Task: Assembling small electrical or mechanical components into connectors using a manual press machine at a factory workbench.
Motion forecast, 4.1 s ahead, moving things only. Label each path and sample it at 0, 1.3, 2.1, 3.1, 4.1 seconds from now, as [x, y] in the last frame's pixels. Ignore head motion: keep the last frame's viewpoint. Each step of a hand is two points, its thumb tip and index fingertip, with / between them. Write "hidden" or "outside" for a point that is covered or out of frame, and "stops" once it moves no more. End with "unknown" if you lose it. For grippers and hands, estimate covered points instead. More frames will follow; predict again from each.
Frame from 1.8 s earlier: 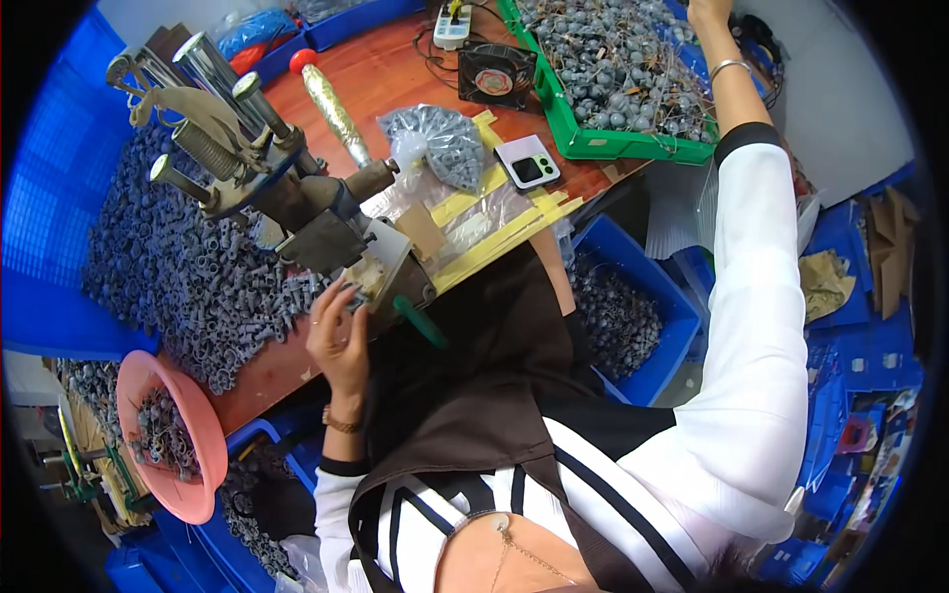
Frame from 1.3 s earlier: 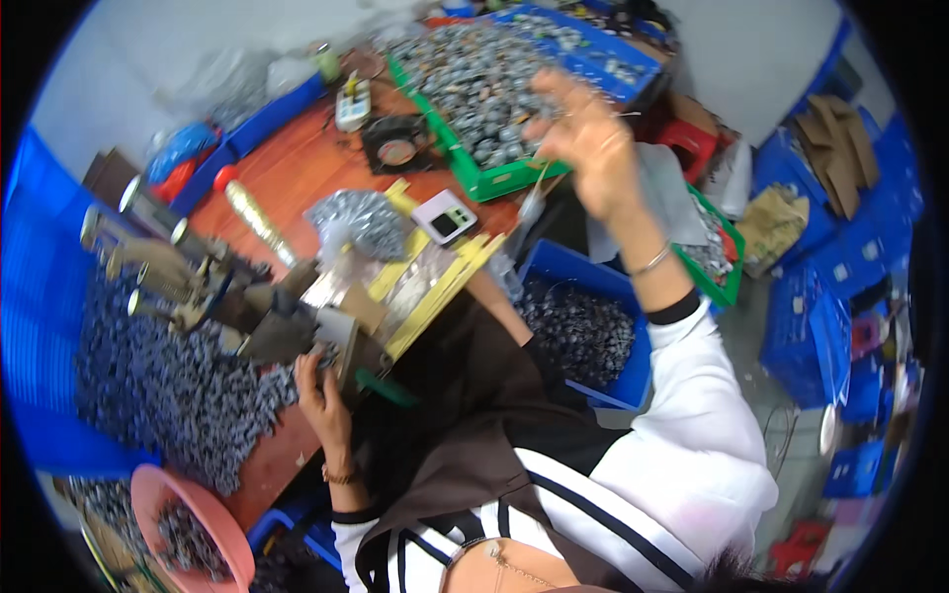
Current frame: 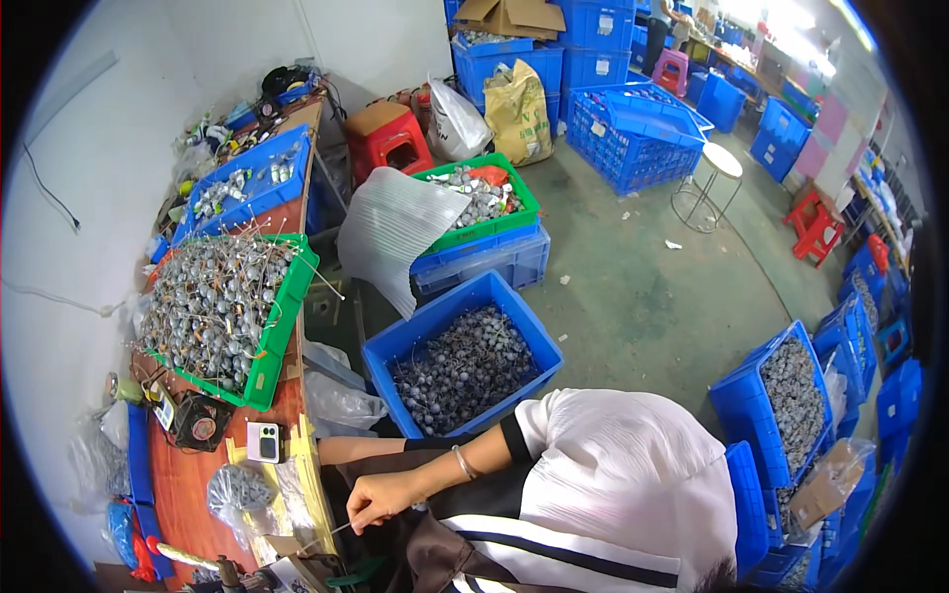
press lever with red ball knob: [185, 557] [185, 557] [185, 557] [185, 557] [206, 551]
thin wire with grey ball end: [332, 532] outside outside outside hidden
left hand: outside outside outside outside [325, 592]/[309, 592]
right hand: [359, 527]/[366, 532] outside/[373, 589] outside/[368, 592] outside [205, 537]/[214, 546]

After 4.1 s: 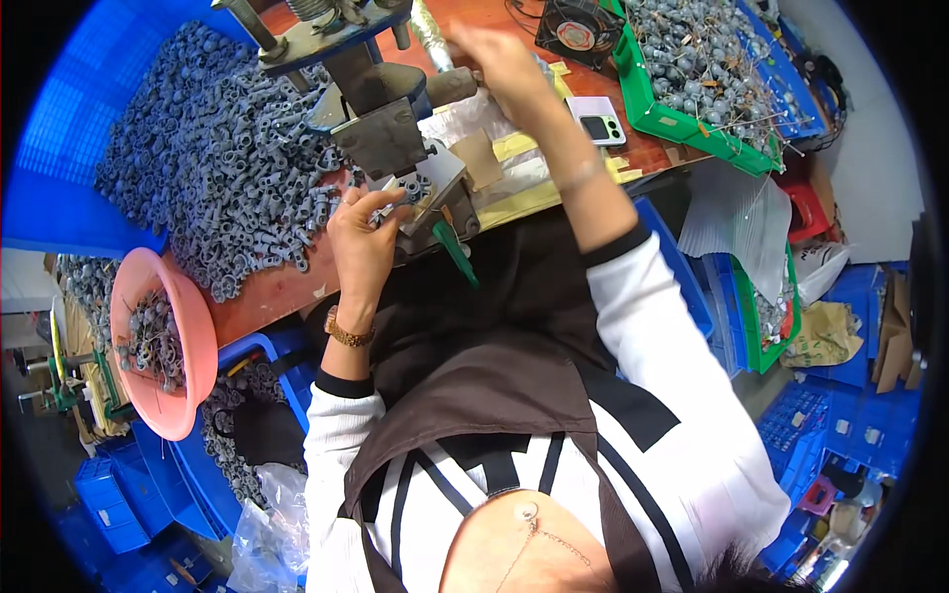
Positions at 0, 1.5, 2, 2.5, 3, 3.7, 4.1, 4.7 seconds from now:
thin wire with grey ball end: hidden [445, 271] [148, 315] hidden hidden hidden hidden hidden
thin wire with grey ball end: hidden [724, 19] [656, 131] [620, 150] [576, 156] [536, 208] [452, 239] [433, 242]
grey plastic connector housing: [411, 191] [414, 310] [140, 320] hidden hidden hidden hidden hidden
small grey plastic connector sleeve: [400, 196] [403, 300] hidden hidden hidden hidden hidden hidden
grey plastic connector housing: hidden hidden hidden hidden [354, 198] [413, 189] stops
left hand: [408, 211]/[403, 189] [378, 312]/[399, 321] [160, 300]/[145, 297] [360, 153]/[363, 152] [355, 199]/[351, 179] [370, 225]/[356, 203] [368, 231]/[357, 212] [365, 231]/[360, 220]
right hand: [457, 34]/[441, 48] [787, 6]/[760, 1] [718, 85]/[691, 61] [613, 166]/[590, 158] [571, 171]/[551, 168] [537, 211]/[523, 214] [486, 256]/[474, 258] [455, 244]/[458, 242]

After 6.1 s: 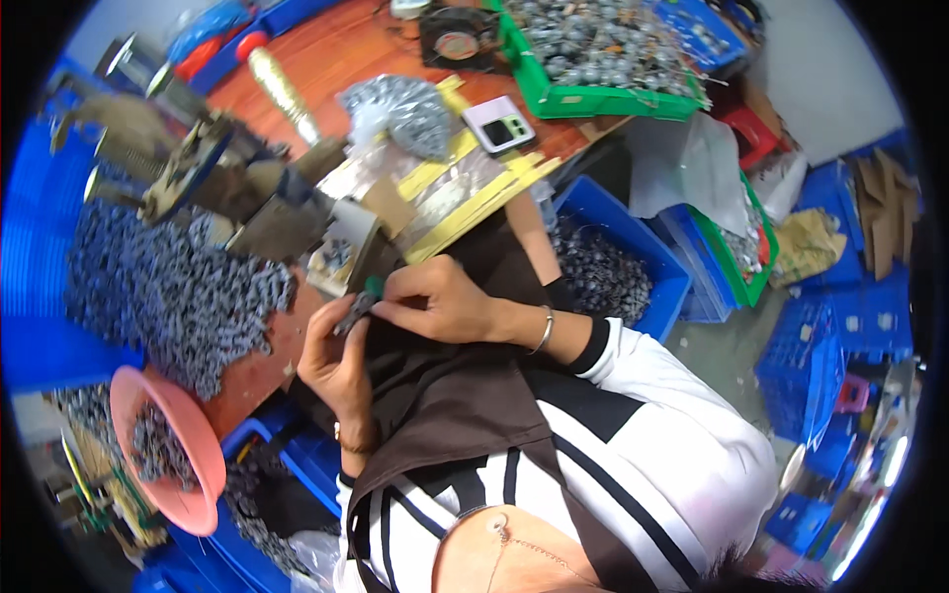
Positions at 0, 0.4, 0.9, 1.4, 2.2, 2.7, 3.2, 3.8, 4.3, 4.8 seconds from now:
press lever with red ball knob: [282, 96] [282, 96] [282, 96] [282, 96] [282, 96] [284, 103] [300, 118] stops
thin wire with grey ball end: [371, 307] [363, 316] [393, 303] [333, 301] [342, 270] [330, 270] [348, 294] [142, 449] hidden hidden
thin wire with grey ball end: hidden hidden hidden hidden hidden hidden hidden outside [646, 40] [392, 364]
grey plastic connector housing: [337, 258] [337, 258] [337, 258] [337, 258] [334, 260] [325, 270] [331, 287] [139, 460] hidden hidden
small grey plastic connector sleeve: [359, 307] [368, 302] [375, 294] [371, 274] [329, 269] [320, 278] hidden hidden hidden hidden
left hand: [364, 320]/[348, 303] [362, 326]/[363, 299] [378, 320]/[362, 299] [277, 345]/[277, 331] [347, 267]/[332, 257] [341, 269]/[329, 259] [374, 314]/[389, 319] [133, 440]/[132, 450] [264, 257]/[262, 239] [294, 276]/[279, 273]
right hand: [383, 308]/[397, 305] [378, 305]/[382, 328] [387, 265]/[386, 281] [374, 267]/[372, 267] [360, 268]/[367, 261] [260, 88]/[263, 80] [568, 2]/outside outside [701, 21]/outside [465, 303]/[469, 298]

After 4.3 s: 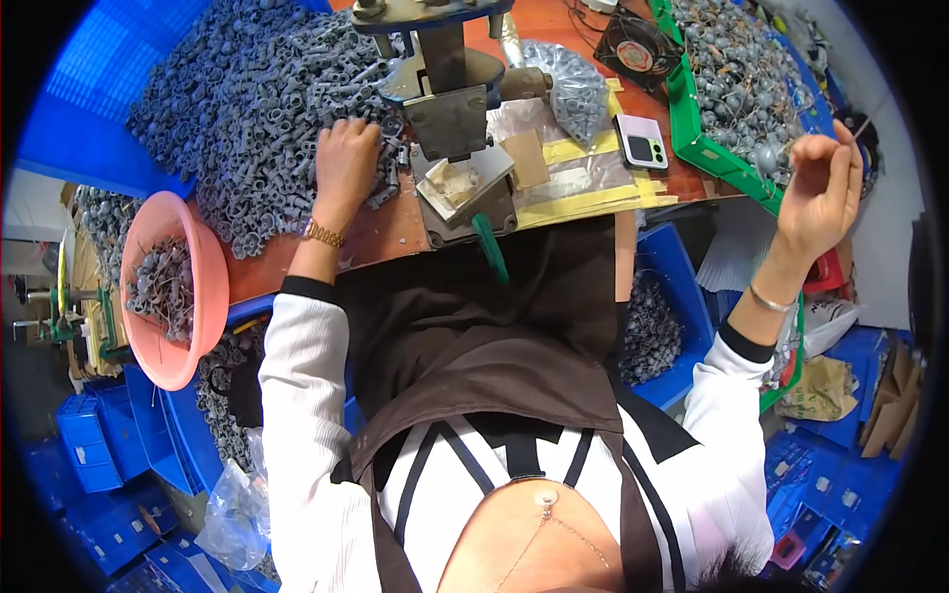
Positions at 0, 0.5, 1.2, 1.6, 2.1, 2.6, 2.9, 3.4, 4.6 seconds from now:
press lever with red ball knob: [510, 39] [510, 39] [510, 39] [510, 39] [510, 39] [510, 39] [510, 39] [510, 39] [546, 236]
thin wire with grey ball end: [808, 145] [490, 298] [479, 257] [499, 230] [464, 225] [465, 223] [469, 251] [463, 221] hidden
grey plastic connector housing: hidden [395, 164] [465, 174] [465, 174] [465, 174] [465, 174] [465, 174] [465, 174] [440, 183]
small grey plastic connector sleeve: hidden hidden hidden [404, 136] [427, 192] [437, 195] [492, 246] [465, 219] hidden
left hand: [371, 146]/[378, 129] [405, 174]/[391, 164] [410, 149]/[404, 135] [405, 141]/[399, 136] [419, 197]/[426, 167] [440, 208]/[435, 170] [473, 247]/[475, 224] [459, 225]/[441, 196] [443, 197]/[429, 177]
right hand: [852, 156]/[837, 122] [589, 273]/[592, 271] [537, 295]/[531, 297] [530, 254]/[516, 250] [492, 240]/[498, 259] [486, 240]/[493, 263] [492, 226]/[485, 237] [476, 203]/[481, 197] [525, 246]/[552, 232]

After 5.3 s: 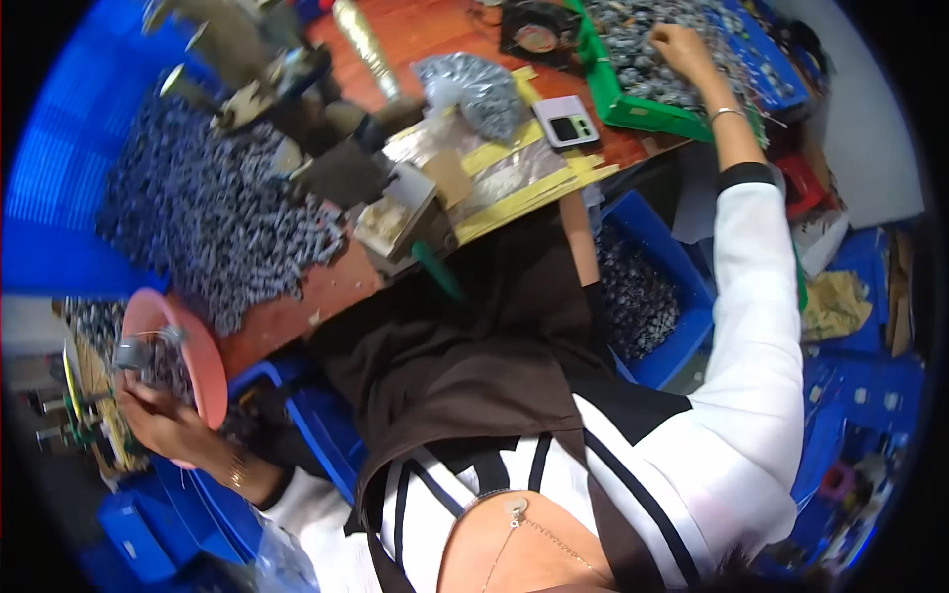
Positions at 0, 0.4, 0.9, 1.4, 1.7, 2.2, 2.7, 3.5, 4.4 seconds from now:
thin wire with grey ball end: hidden hidden hidden hidden hidden hidden hidden [470, 242] [413, 265]
grey plastic connector housing: hidden hidden hidden hidden [358, 228] [388, 208] [380, 214] [389, 214] [389, 214]
small grey plastic connector sleeve: hidden hidden hidden hidden hidden hidden hidden [313, 247] [396, 255]
left hand: [141, 384]/[131, 373] [271, 261]/[255, 246] [324, 197]/[327, 188] [300, 218]/[292, 207] [352, 242]/[345, 222] [393, 222]/[381, 211] [382, 227]/[363, 208] [319, 259]/[309, 245] [391, 271]/[375, 248]
right hand: [656, 43]/[657, 38] outside/[686, 6] outside unknown

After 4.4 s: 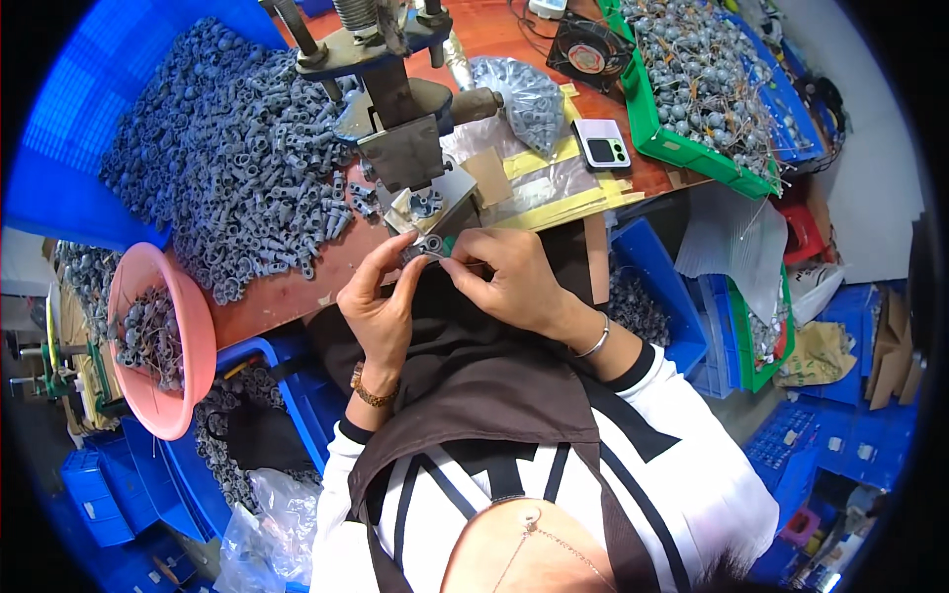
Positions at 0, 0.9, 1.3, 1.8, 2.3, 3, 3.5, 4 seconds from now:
press lever with red ball knob: [457, 62] [457, 62] [457, 62] [457, 62] [457, 62] [457, 62] [474, 32] outside
thin wire with grey ball end: [445, 258] [445, 249] [444, 263] [443, 271] [480, 245] [431, 212] [409, 219] [429, 243]
grey plastic connector housing: [426, 205] [426, 205] [426, 205] [426, 205] [426, 205] [418, 207] [408, 216] [427, 242]
small grey plastic connector sleeve: [427, 246] [434, 255] [434, 265] [440, 275] [446, 226] [407, 214] [393, 223] hidden
left hand: [419, 261]/[407, 235] [416, 260]/[421, 243] [429, 277]/[426, 255] [434, 281]/[432, 267] [320, 248]/[292, 241] [418, 221]/[408, 206] [416, 220]/[405, 206] [431, 272]/[442, 287]
right hand: [452, 260]/[466, 259] [447, 256]/[450, 269] [451, 263]/[454, 278] [451, 252]/[442, 277] [459, 221]/[453, 214] [448, 215]/[444, 194] [464, 102]/[475, 64] [686, 64]/[697, 67]

